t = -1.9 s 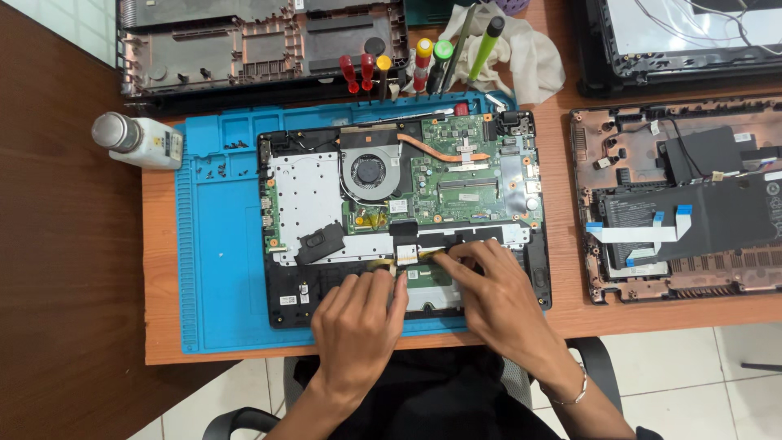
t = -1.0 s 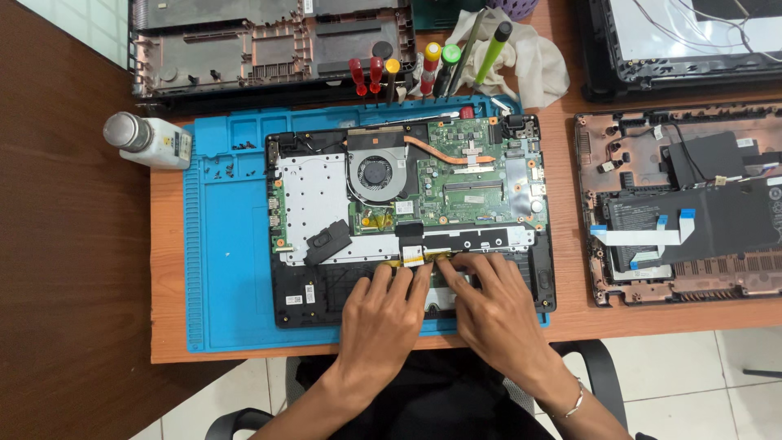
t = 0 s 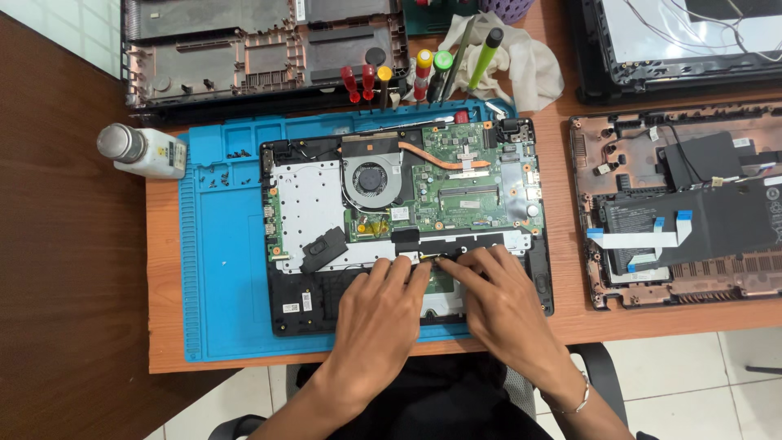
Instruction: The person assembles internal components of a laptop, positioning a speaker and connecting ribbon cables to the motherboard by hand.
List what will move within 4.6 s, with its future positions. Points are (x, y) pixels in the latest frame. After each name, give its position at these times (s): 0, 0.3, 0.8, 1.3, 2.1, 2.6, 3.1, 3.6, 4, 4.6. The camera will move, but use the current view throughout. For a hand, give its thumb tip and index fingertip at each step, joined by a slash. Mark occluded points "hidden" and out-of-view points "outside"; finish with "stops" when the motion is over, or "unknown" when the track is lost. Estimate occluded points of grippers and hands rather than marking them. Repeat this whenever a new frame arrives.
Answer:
left hand: (409, 293)/(420, 260) (399, 292)/(420, 259) (401, 297)/(417, 261) (410, 296)/(421, 265) (412, 299)/(421, 266) (405, 297)/(417, 266) (413, 290)/(419, 269) (407, 282)/(399, 288) (405, 279)/(422, 269) (420, 282)/(418, 272)

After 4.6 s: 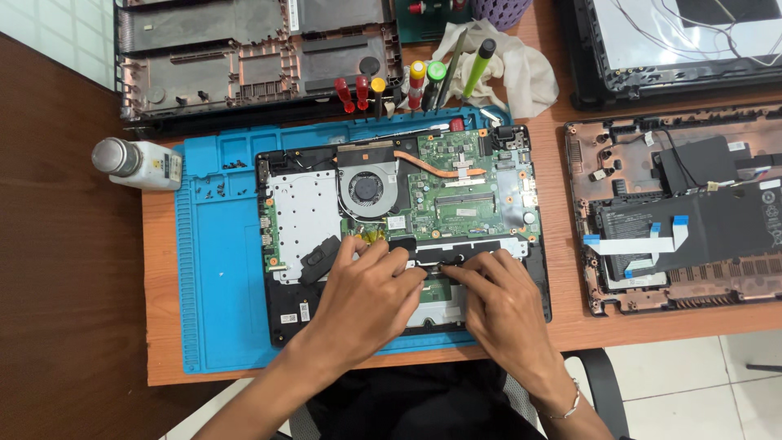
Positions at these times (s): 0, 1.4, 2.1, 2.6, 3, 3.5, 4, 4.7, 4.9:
left hand: (417, 289)/(415, 280) (418, 282)/(416, 274) (367, 312)/(379, 285) (358, 301)/(371, 277) (380, 288)/(377, 281) (387, 274)/(372, 281) (394, 279)/(369, 276) (399, 271)/(371, 265) (399, 270)/(370, 268)
right hand: (475, 291)/(448, 265) (468, 312)/(440, 286) (442, 293)/(430, 267) (417, 265)/(430, 264) (417, 265)/(431, 266) (418, 263)/(429, 264) (417, 263)/(426, 261) (438, 301)/(437, 290) (426, 319)/(419, 279)

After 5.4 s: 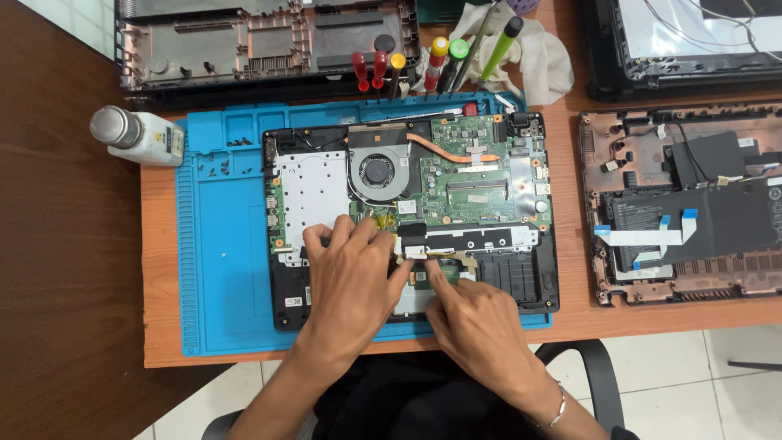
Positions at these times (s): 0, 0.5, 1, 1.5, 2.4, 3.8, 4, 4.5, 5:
black laptop speaker with wire: (329, 248) (329, 248) (329, 248) (329, 248) (329, 248) (329, 248) (329, 248) (329, 248) (298, 250)
white ribbon cable with yellow tape: (414, 251) (416, 257) (418, 258) (416, 260) (411, 253) (405, 263) (403, 263) (383, 260) (383, 256)
left hand: (409, 262)/(390, 246) (393, 258)/(384, 248) (381, 279)/(389, 271) (383, 278)/(390, 270) (378, 275)/(386, 262) (342, 277)/(342, 270) (337, 280)/(334, 264) (302, 271)/(304, 233) (301, 268)/(291, 252)
right hand: (432, 304)/(431, 255) (430, 311)/(422, 265) (439, 307)/(422, 262) (430, 311)/(418, 267) (437, 285)/(418, 260) (407, 295)/(421, 285) (405, 275)/(407, 249) (387, 271)/(376, 241) (384, 264)/(378, 241)

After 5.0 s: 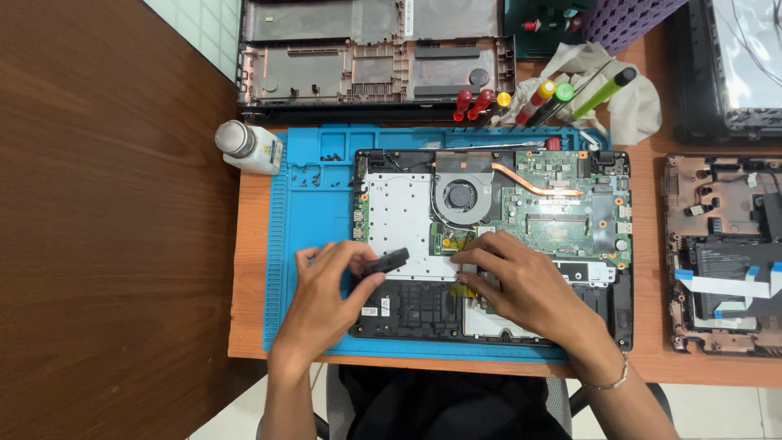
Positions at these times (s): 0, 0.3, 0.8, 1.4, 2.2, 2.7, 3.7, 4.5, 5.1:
black laptop speaker with wire: (386, 262) (324, 226) (322, 229) (336, 238) stops
white ribbon cable with yellow tape: (467, 277) (467, 278) (465, 276) (478, 297) (484, 300) (483, 298) (488, 296) (486, 294) (488, 284)
left hand: (382, 278)/(374, 261) (332, 237)/(317, 225) (332, 247)/(318, 240) (410, 290)/(416, 274) (414, 297)/(435, 288) (432, 294)/(436, 284) (410, 291)/(426, 281) (411, 294)/(412, 287) (419, 297)/(419, 290)
right hand: (463, 284)/(458, 261) (465, 280)/(458, 259) (470, 303)/(460, 280) (484, 321)/(458, 299) (477, 318)/(461, 293) (475, 320)/(454, 287) (474, 319)/(455, 287) (473, 318)/(454, 283) (472, 303)/(460, 271)

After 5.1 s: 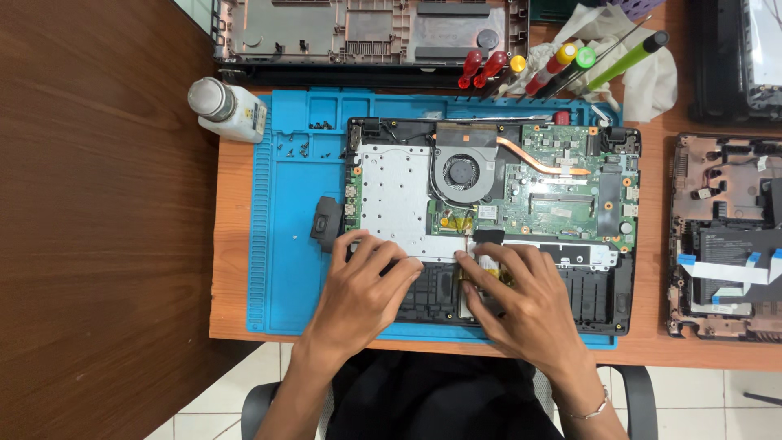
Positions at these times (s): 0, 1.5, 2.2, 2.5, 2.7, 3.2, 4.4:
white ribbon cable with yellow tape: (487, 266) (467, 275) stops
left hand: (414, 276)/(414, 270) (395, 270)/(411, 257) (411, 268)/(406, 266) (410, 260)/(412, 255) (384, 264)/(392, 255) (366, 270)/(370, 261) (384, 275)/(386, 273)
right hand: (469, 285)/(459, 252) (451, 301)/(440, 266) (448, 300)/(435, 266) (447, 299)/(433, 266) (447, 298)/(431, 263) (446, 296)/(429, 262) (432, 289)/(407, 255)

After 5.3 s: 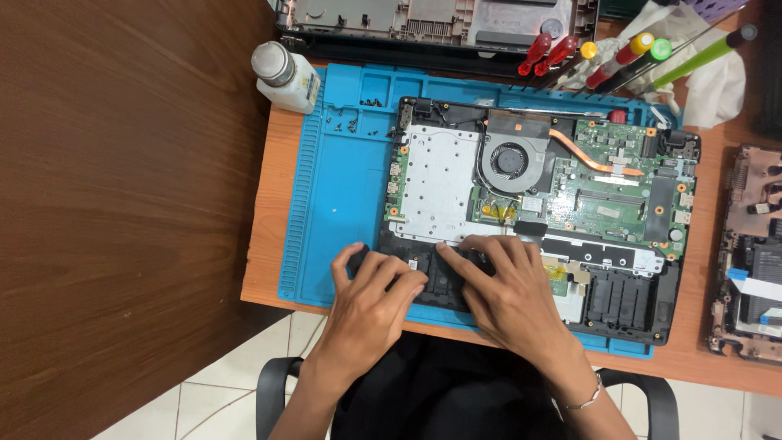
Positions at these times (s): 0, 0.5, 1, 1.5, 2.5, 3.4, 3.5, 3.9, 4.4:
black laptop speaker with wire: (358, 260) (359, 269) (359, 270) (367, 275) hidden (369, 283) (371, 274) (384, 257) (382, 259)
left hand: (418, 291)/(421, 282) (392, 297)/(419, 287) (400, 293)/(417, 282) (413, 297)/(428, 290) (394, 325)/(392, 295) (376, 288)/(372, 262) (379, 278)/(376, 254) (396, 252)/(399, 222) (397, 250)/(400, 219)
right hand: (467, 281)/(442, 244) (467, 282)/(440, 243) (467, 281)/(442, 244) (468, 281)/(443, 243) (445, 322)/(425, 292) stops

